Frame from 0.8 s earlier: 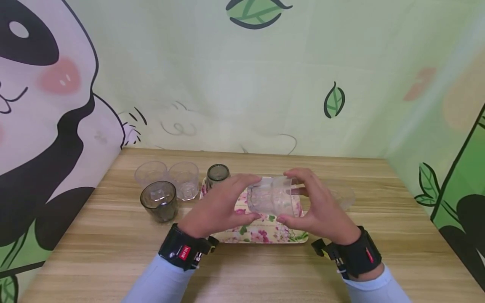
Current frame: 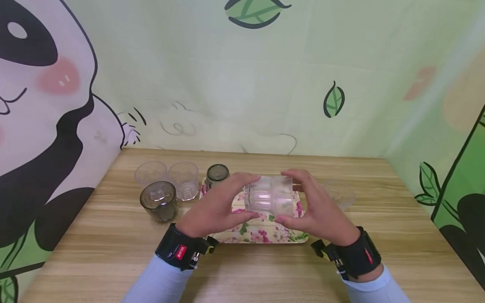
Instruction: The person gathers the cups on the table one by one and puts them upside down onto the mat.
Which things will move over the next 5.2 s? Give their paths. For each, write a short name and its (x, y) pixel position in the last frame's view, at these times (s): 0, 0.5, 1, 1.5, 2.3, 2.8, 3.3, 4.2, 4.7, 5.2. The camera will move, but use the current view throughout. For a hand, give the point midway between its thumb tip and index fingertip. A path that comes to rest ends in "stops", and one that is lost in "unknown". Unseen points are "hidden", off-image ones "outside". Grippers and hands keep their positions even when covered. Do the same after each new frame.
clear faceted glass cup: (269, 195) (272, 194) (267, 192) (260, 193) (253, 193) (251, 193) (251, 191) (251, 183) stops
left hand: (256, 193) (256, 193) (253, 191) (252, 190) (251, 188) (252, 186) (252, 183) (252, 174) stops

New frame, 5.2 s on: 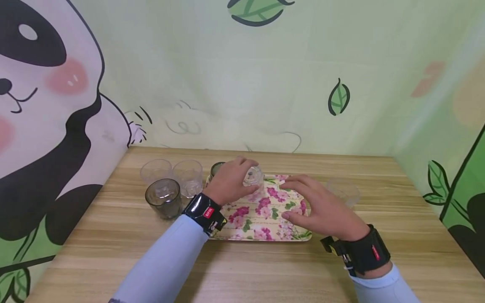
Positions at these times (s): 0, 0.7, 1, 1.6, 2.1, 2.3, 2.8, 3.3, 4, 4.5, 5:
left hand: (255, 174) (254, 174) (253, 173) (254, 172) (250, 173) (253, 176) (255, 183) (254, 185) stops
right hand: (275, 198) (274, 198) (274, 199) (274, 199) (276, 190) stops

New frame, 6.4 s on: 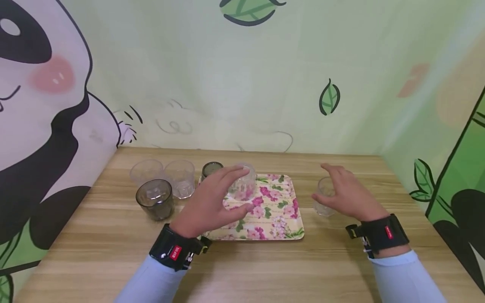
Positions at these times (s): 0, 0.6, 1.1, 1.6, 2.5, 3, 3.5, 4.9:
clear faceted glass cup: (328, 197) (328, 197) (328, 197) (327, 196) (325, 193) (323, 186) (323, 181) (295, 185)
right hand: (308, 177) (308, 180) (310, 183) (308, 183) (309, 184) (312, 179) (313, 174) (296, 183)

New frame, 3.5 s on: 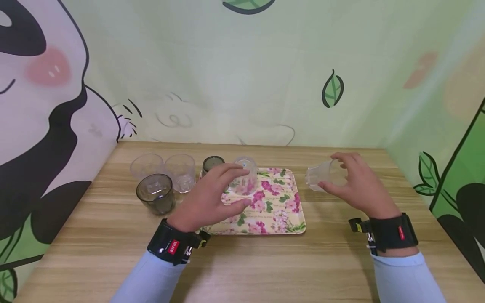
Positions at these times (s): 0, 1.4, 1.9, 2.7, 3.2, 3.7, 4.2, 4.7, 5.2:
clear faceted glass cup: (325, 176) (297, 180) (283, 188) (277, 194) (277, 194) (275, 196) (273, 197) (273, 195) (273, 190)
left hand: (246, 184) (244, 180) (248, 185) (253, 190) (258, 195) (260, 196) (261, 195) (260, 193) (256, 190)
right hand: (316, 169) (297, 178) (287, 186) (282, 191) (281, 191) (281, 191) (280, 193) (279, 191) (285, 184)

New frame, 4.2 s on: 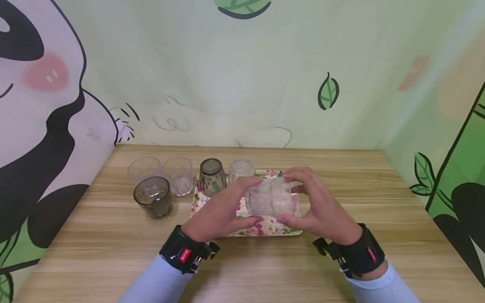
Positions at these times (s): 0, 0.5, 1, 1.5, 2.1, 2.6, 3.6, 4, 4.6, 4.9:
clear faceted glass cup: (269, 198) (269, 196) (269, 191) (261, 189) (260, 188) (262, 187) (277, 181) stops
left hand: (257, 196) (257, 194) (253, 192) (249, 188) (252, 188) (259, 184) (276, 175) stops
right hand: (276, 194) (275, 192) (282, 185) (281, 186) (285, 185) (286, 184) (292, 181) (293, 177) stops

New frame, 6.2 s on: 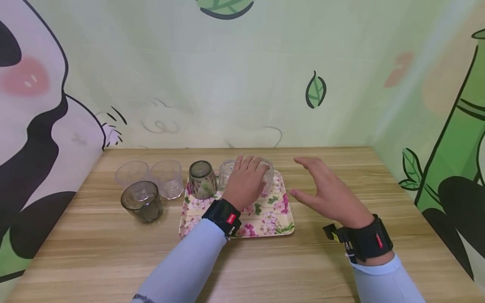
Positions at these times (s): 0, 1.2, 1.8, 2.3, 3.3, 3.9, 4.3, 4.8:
left hand: (261, 173) (260, 175) (253, 179) (242, 181) (242, 185) (236, 179) (225, 176) (207, 178)
right hand: (287, 174) (281, 177) (274, 183) (270, 187) stops

